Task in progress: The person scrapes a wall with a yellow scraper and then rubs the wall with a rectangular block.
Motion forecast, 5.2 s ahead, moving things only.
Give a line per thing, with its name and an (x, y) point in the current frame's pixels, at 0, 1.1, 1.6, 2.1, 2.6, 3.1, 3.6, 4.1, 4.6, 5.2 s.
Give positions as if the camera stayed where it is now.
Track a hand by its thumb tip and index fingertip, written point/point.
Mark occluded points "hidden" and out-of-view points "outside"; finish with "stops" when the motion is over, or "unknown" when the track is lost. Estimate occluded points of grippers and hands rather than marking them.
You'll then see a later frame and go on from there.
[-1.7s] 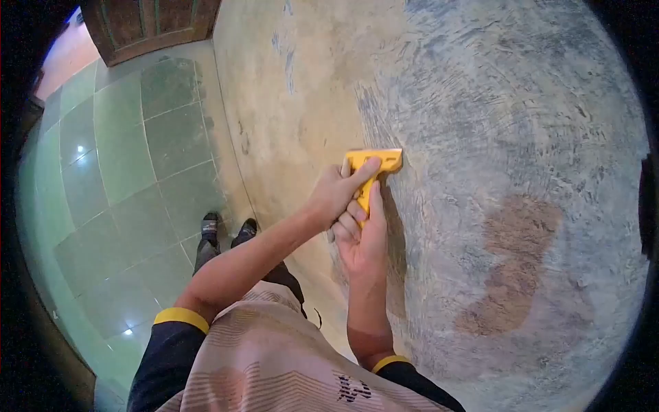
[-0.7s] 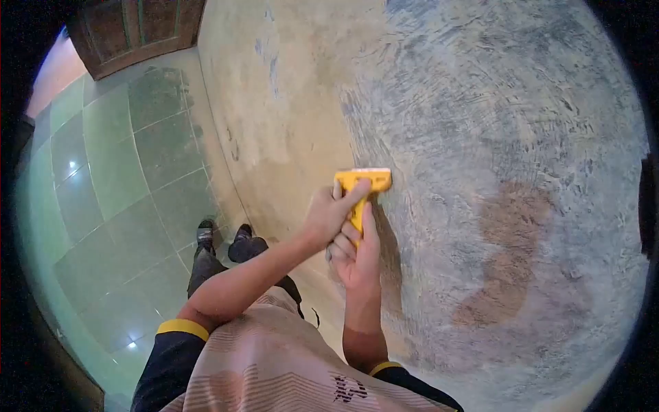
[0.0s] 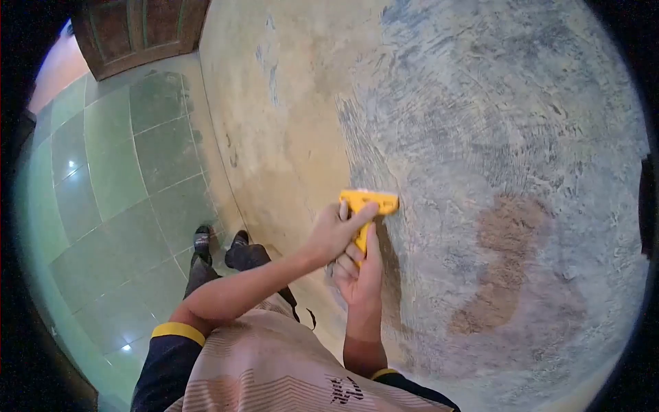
yellow scraper: (368, 207) (351, 173) (318, 141) (322, 170) (317, 134) (311, 130) (315, 149) (312, 116) (328, 191) (327, 187)
left hand: (375, 202)/(365, 219) (352, 164)/(348, 189) (321, 141)/(323, 168) (324, 162)/(321, 186) (318, 132)/(319, 158) (314, 129)/(312, 157) (314, 133)/(309, 165) (312, 114)/(311, 145) (328, 185)/(328, 202) (329, 181)/(326, 204)
right hand: (374, 223)/(354, 223) (359, 188)/(341, 198) (325, 164)/(309, 172) (327, 175)/(312, 186) (327, 156)/(305, 157) (322, 148)/(304, 159) (319, 156)/(301, 165) (319, 130)/(302, 140) (334, 200)/(318, 212) (335, 200)/(318, 210)

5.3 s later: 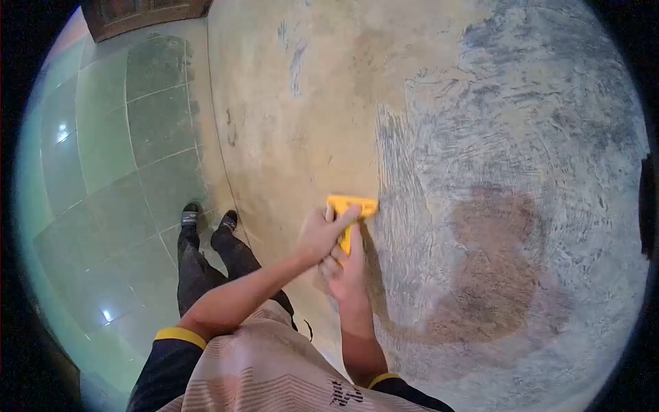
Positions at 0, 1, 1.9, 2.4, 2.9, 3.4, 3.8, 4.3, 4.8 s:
yellow scraper: (351, 211) (346, 212) (345, 246) (347, 250) (349, 238) (349, 233) (352, 213) (354, 234) (353, 222)
left hand: (357, 203)/(346, 220) (349, 212)/(341, 225) (349, 240)/(340, 255) (351, 245)/(341, 262) (352, 240)/(344, 256) (352, 231)/(344, 242) (355, 218)/(346, 238) (355, 227)/(349, 241) (361, 224)/(349, 242)
right hand: (357, 220)/(335, 226) (352, 226)/(330, 232) (352, 254)/(331, 261) (354, 257)/(334, 266) (355, 252)/(338, 262) (354, 241)/(335, 252) (358, 234)/(339, 246) stops

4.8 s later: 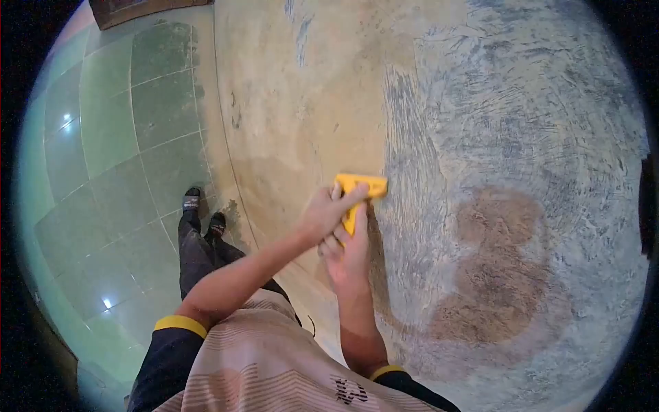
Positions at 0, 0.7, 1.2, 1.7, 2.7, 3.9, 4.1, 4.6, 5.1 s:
yellow scraper: (359, 192) (360, 205) (357, 184) (358, 188) (360, 156) (359, 142) (360, 162) (359, 114) (363, 163)
left hand: (368, 192)/(355, 214) (362, 198)/(346, 219) (360, 183)/(349, 207) (360, 184)/(347, 208) (362, 164)/(349, 192) (363, 142)/(349, 170) (363, 149)/(349, 175) (360, 113)/(351, 140) (368, 149)/(353, 176)
right hand: (366, 209)/(345, 220) (366, 210)/(342, 224) (363, 203)/(340, 217) (363, 199)/(338, 211) (363, 176)/(337, 184) (364, 160)/(339, 171) (366, 165)/(341, 175) (364, 130)/(340, 144) (370, 168)/(346, 181)

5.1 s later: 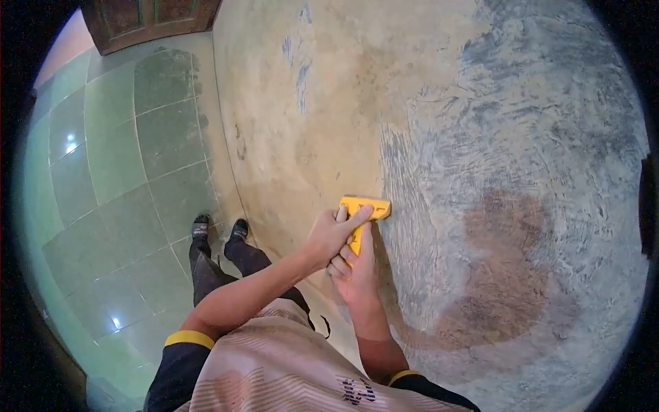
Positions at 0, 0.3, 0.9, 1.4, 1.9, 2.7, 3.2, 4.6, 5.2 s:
yellow scraper: (364, 213) (367, 215) (370, 205) (375, 187) (367, 286) (347, 308) (354, 331) (336, 313) (326, 311)
gray-brown rectangular sanding block: hidden hidden hidden hidden (331, 308) (327, 325) (327, 357) (384, 234) (415, 157)
left hand: (367, 202)/(355, 223) (368, 206)/(358, 222) (376, 203)/(364, 223) (378, 181)/(363, 204) (374, 288)/(349, 286) (334, 325)/(324, 315) (331, 360)/(323, 353) (382, 244)/(389, 228) (414, 200)/(413, 187)
right hand: (369, 218)/(348, 231) (371, 217)/(349, 228) (376, 219)/(354, 231) (381, 196)/(358, 206) (372, 294)/(350, 298) (323, 328)/(328, 327) (330, 356)/(329, 347) (320, 327)/(324, 334) (311, 327)/(315, 336)

